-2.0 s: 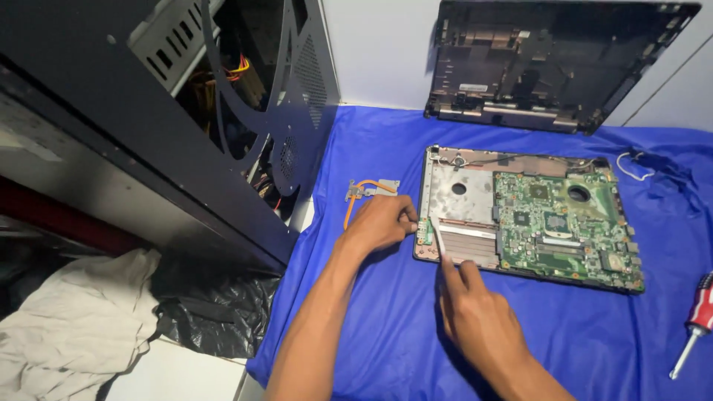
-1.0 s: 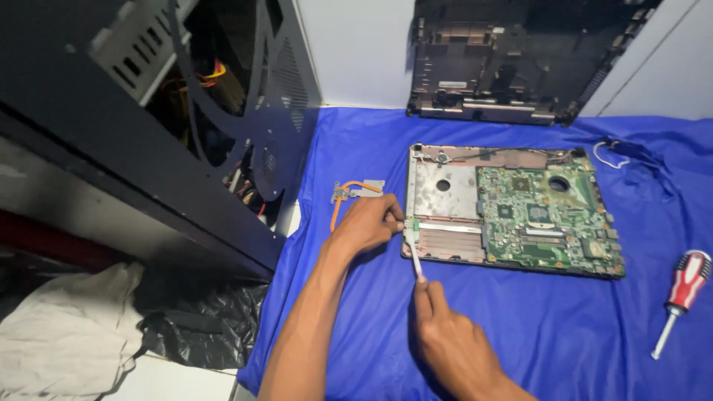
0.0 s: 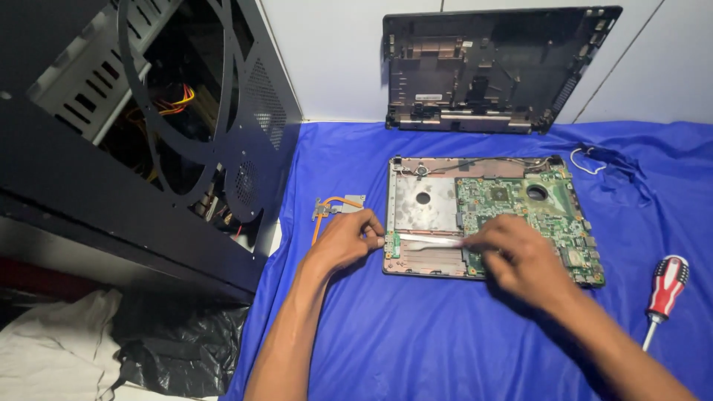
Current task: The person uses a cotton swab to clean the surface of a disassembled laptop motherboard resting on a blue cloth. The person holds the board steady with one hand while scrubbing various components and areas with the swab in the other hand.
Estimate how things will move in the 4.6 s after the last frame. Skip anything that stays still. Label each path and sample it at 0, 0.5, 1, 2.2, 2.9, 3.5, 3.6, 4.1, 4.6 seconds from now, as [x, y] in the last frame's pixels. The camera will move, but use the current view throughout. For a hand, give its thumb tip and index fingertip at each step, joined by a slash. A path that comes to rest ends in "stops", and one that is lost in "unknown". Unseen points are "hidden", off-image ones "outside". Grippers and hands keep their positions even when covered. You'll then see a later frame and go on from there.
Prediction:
white and pink toothbrush-like cleaning swab: [448, 244] [482, 247] [440, 257] [513, 263] [497, 235] [476, 239] [479, 257] [476, 223] [496, 203]
right hand: [482, 252]/[466, 247] [518, 251]/[499, 246] [475, 266]/[451, 260] [550, 267]/[531, 263] [529, 270]/[512, 251] [489, 286]/[483, 275] [494, 311]/[485, 279] [488, 270]/[482, 246] [500, 246]/[506, 230]

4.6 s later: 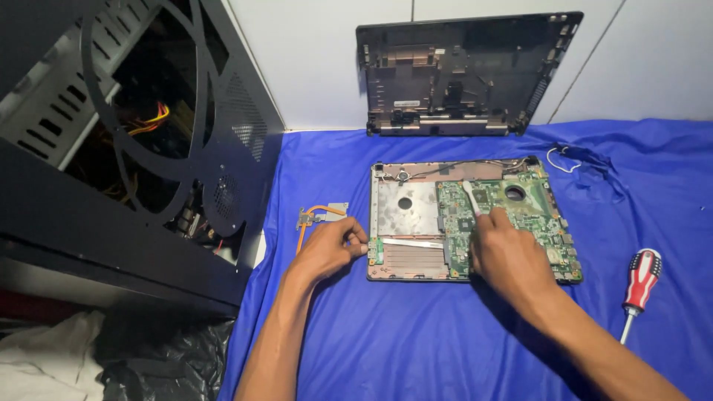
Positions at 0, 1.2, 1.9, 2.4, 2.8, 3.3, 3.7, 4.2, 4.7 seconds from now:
white and pink toothbrush-like cleaning swab: [475, 206] [529, 202] [501, 228] [508, 235] [511, 250] [500, 249] [521, 245] [571, 244] [578, 274]
right hand: [480, 249]/[486, 232] [567, 205]/[547, 195] [520, 228]/[518, 224] [532, 233]/[530, 228] [529, 246]/[531, 244] [516, 250]/[521, 246] [539, 246]/[546, 241] [599, 245]/[597, 243] [612, 291]/[617, 291]

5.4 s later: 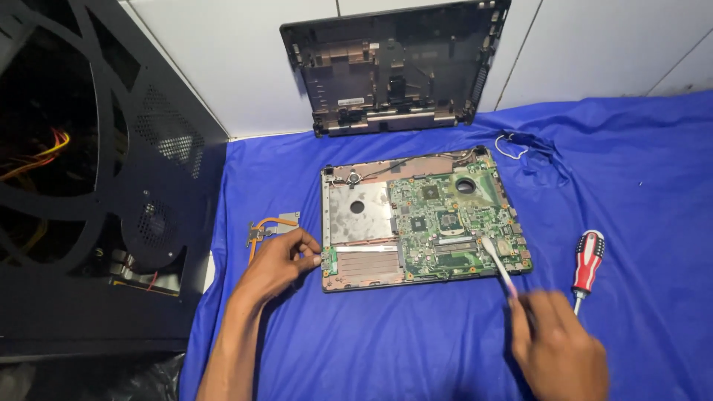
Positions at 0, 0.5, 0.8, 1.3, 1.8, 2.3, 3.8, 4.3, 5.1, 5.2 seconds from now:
white and pink toothbrush-like cleaning swab: [504, 273] [495, 256] [530, 237] [522, 221] [540, 257] [534, 260] [541, 266] [489, 264] [453, 233] [446, 249]
right hand: [515, 297]/[524, 304] [497, 287]/[509, 287] [563, 253]/[556, 247] [536, 205]/[556, 212] [561, 283]/[571, 279] [563, 307]/[544, 273] [573, 274]/[558, 264] [510, 265]/[500, 259] [472, 230]/[471, 228] [464, 242]/[462, 241]

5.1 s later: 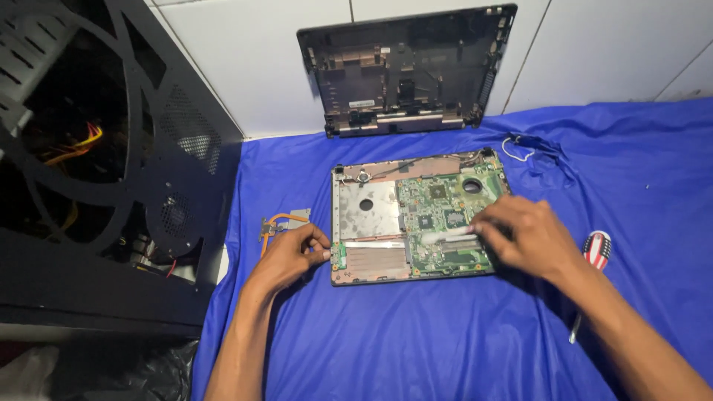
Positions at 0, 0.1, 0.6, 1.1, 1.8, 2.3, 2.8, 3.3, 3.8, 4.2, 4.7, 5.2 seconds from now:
white and pink toothbrush-like cleaning swab: [460, 232] [453, 247] [489, 231] [500, 209] [471, 197] [513, 176] [513, 168] [520, 165] [551, 205] [560, 210] [546, 211] [549, 215]
right hand: [478, 229]/[478, 227] [471, 241]/[468, 240] [511, 235]/[503, 228] [522, 216]/[515, 207] [494, 210]/[485, 197] [549, 190]/[527, 176] [547, 190]/[524, 168] [551, 188]/[534, 165] [580, 206]/[563, 200] [592, 215]/[571, 207] [582, 216]/[561, 208] [586, 218]/[564, 212]

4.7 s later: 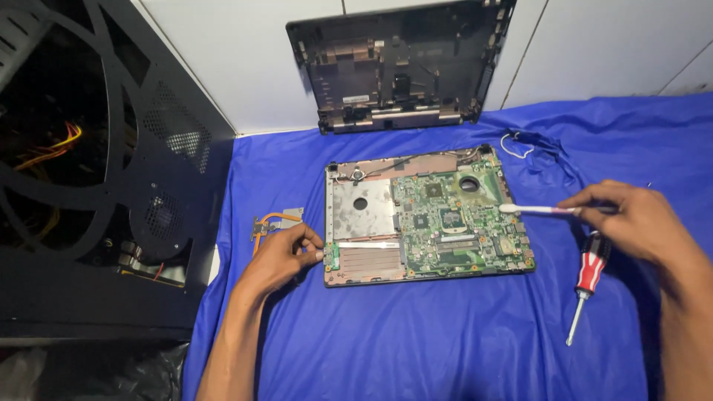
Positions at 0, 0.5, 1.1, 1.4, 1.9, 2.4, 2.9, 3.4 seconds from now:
white and pink toothbrush-like cleaning swab: [544, 209] [547, 213] [537, 230] [531, 229] [558, 244] [542, 249] [524, 237] [491, 229]
right hand: [580, 214]/[559, 207] [584, 217]/[562, 211] [573, 234]/[551, 229] [567, 231]/[544, 228] [596, 241]/[575, 243] [586, 243]/[557, 245] [565, 234]/[541, 234] [531, 228]/[507, 225]

